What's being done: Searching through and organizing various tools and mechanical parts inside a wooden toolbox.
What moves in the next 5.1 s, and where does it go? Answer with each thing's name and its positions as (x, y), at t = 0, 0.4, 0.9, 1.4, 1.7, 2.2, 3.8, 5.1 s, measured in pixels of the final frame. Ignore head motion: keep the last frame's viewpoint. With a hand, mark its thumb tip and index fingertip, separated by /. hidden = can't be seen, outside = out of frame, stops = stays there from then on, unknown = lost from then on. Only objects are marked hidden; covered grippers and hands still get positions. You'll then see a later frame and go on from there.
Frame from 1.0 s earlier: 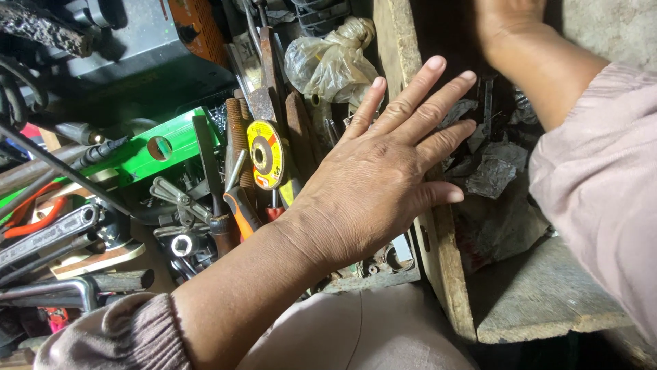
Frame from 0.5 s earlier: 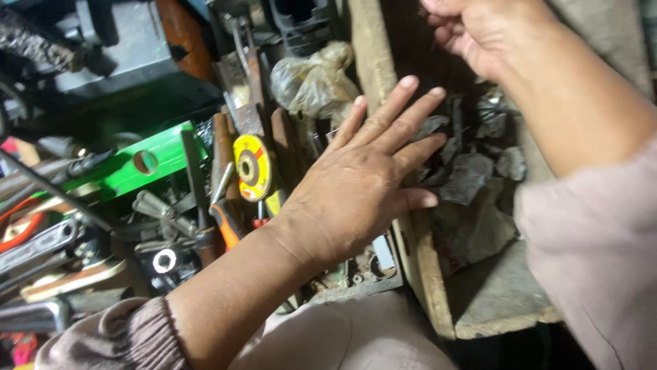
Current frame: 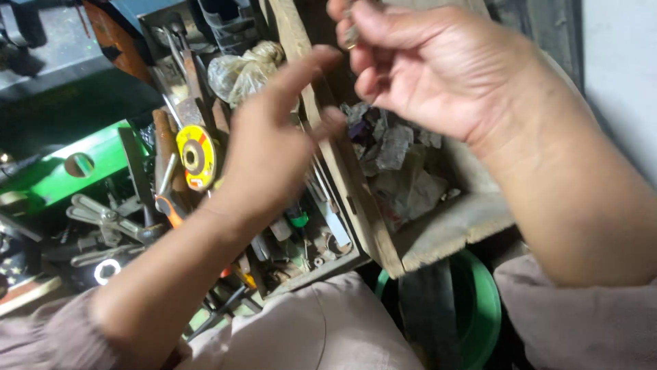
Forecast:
long metal bolt: (350, 31) (238, 191) (137, 275) (129, 297) (133, 294) hidden hidden hidden
short hex-head bolt: hidden hidden (118, 252) (134, 265) (135, 265) hidden hidden hidden
left hand: (343, 123)/(337, 54) (171, 169)/(220, 156) (103, 269)/(118, 224) (104, 278)/(123, 228) (105, 279)/(125, 228) (115, 263)/(164, 250) outside (360, 73)/(355, 5)
right hand: (366, 6)/(355, 6) (225, 204)/(225, 193) (126, 291)/(123, 267) (114, 312)/(112, 289) (122, 316)/(115, 290) (149, 300)/(161, 269) outside (424, 95)/(416, 95)

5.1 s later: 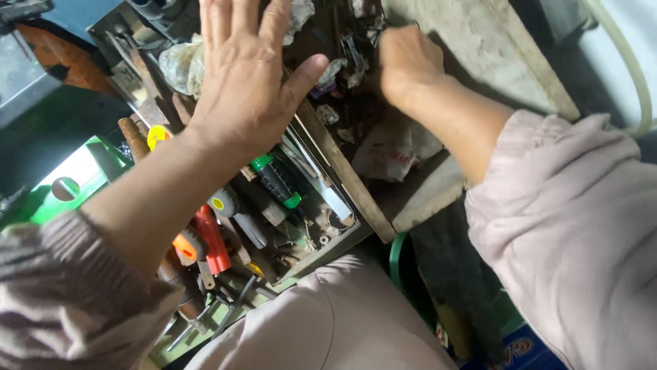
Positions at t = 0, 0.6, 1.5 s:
left hand: (319, 59)/outside (234, 15)/outside (184, 196)/(193, 199)
right hand: (406, 56)/(397, 59) (399, 54)/(413, 54) (277, 217)/(285, 214)

